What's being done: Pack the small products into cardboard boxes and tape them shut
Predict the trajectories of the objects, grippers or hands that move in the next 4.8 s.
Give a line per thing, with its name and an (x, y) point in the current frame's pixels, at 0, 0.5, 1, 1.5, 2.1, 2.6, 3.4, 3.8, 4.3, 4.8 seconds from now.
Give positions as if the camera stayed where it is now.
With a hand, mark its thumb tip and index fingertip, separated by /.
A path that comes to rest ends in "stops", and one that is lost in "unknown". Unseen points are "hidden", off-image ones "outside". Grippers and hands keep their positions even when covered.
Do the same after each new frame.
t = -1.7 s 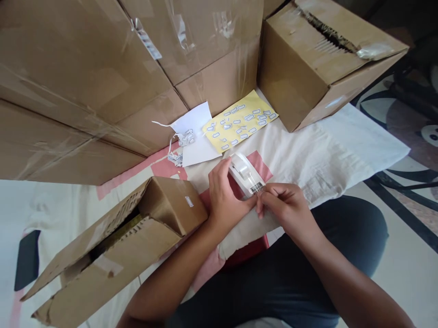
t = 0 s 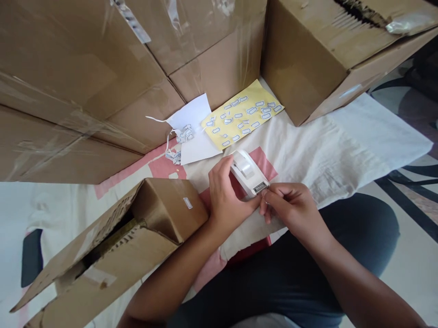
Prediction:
long cardboard box with torn flap: (118, 251) (118, 251) (118, 251) (118, 251) (118, 251) (118, 251) (114, 254) (123, 247) (126, 241) (127, 239)
strip of clear tape: hidden hidden hidden (265, 196) (255, 234) (181, 270) (84, 273) (82, 252) (63, 266) (76, 254)
left hand: (265, 190)/(235, 156) (265, 189)/(235, 156) (263, 189)/(235, 157) (263, 190)/(235, 156) (274, 297)/(270, 271) outside outside/(24, 326) (67, 294)/(62, 272) outside/(18, 301) (33, 304)/(39, 280)
right hand: (261, 196)/(271, 216) (263, 196)/(270, 219) (261, 197)/(277, 217) (267, 208)/(297, 236) (254, 293)/outside (172, 305)/(200, 316) (131, 264)/(101, 228) (134, 270)/(106, 232) (135, 271)/(107, 234) (133, 274)/(107, 234)

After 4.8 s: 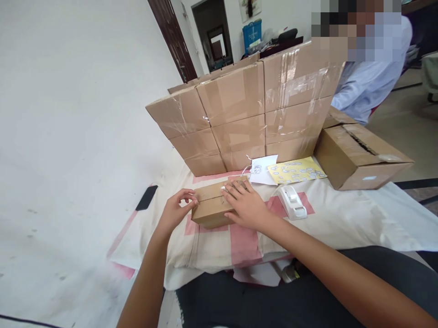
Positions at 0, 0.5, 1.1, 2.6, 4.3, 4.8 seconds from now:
long cardboard box with torn flap: (218, 203) (217, 204) (217, 202) (223, 195) (223, 195) (219, 196)
left hand: (196, 200)/(195, 195) (197, 201)/(195, 191) (202, 197)/(201, 189) unknown
right hand: (225, 213)/(223, 191) (224, 212)/(222, 191) (225, 211)/(223, 191) (289, 182)/(285, 185) (247, 195)/(251, 199) (244, 206)/(239, 192)

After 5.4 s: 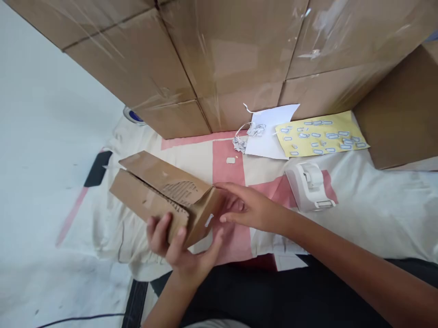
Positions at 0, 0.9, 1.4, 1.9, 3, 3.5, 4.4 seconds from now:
long cardboard box with torn flap: (168, 200) (163, 234) hidden outside outside outside outside
left hand: (217, 226)/(183, 226) (211, 237)/(185, 280) unknown
right hand: (218, 220)/(212, 187) (218, 240)/(219, 198) unknown

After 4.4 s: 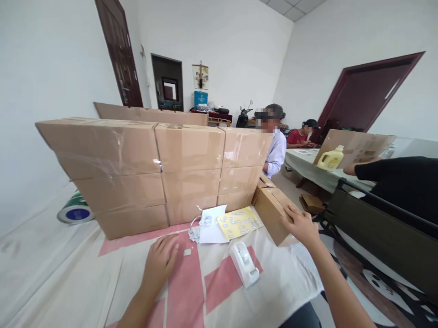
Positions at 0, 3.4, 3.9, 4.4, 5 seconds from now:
long cardboard box with torn flap: (277, 215) hidden (270, 203) stops
long cardboard box with notched flaps: hidden outside (75, 304) (143, 260) (144, 255)
right hand: (283, 216)/(284, 208) outside outside (154, 302)/(162, 298) (173, 305)/(174, 266)

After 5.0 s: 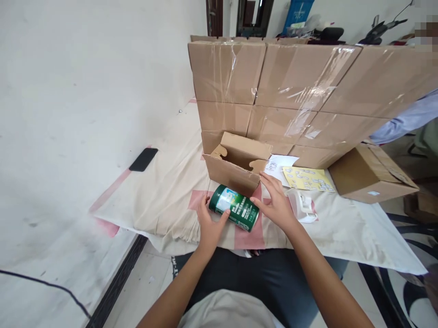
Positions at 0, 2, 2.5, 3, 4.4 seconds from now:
long cardboard box with notched flaps: (237, 163) (241, 178) stops
green canister: (234, 207) hidden (236, 164) (235, 170) (238, 176)
left hand: (226, 209)/(208, 196) (219, 185)/(225, 175) (220, 186)/(223, 174) stops

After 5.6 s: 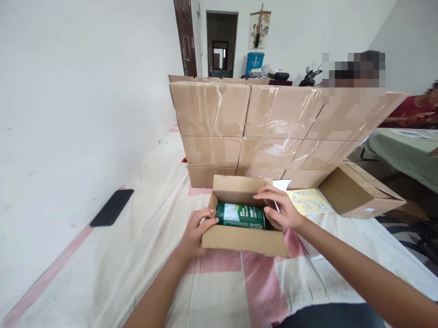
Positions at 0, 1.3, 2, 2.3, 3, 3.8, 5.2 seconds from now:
long cardboard box with notched flaps: (245, 223) (248, 225) (251, 226) (242, 228) (248, 224) (258, 227) (258, 224)
left hand: (217, 244)/(219, 220) (222, 208)/(218, 216) (217, 203)/(211, 190) (213, 207)/(213, 195) (215, 217)/(220, 213) (242, 228)/(247, 217) (321, 258)/(315, 224)
right hand: (265, 207)/(254, 202) (288, 207)/(278, 205) (282, 208)/(277, 201) (272, 206)/(274, 180) (277, 222)/(279, 195) (335, 203)/(326, 202) (322, 237)/(336, 252)

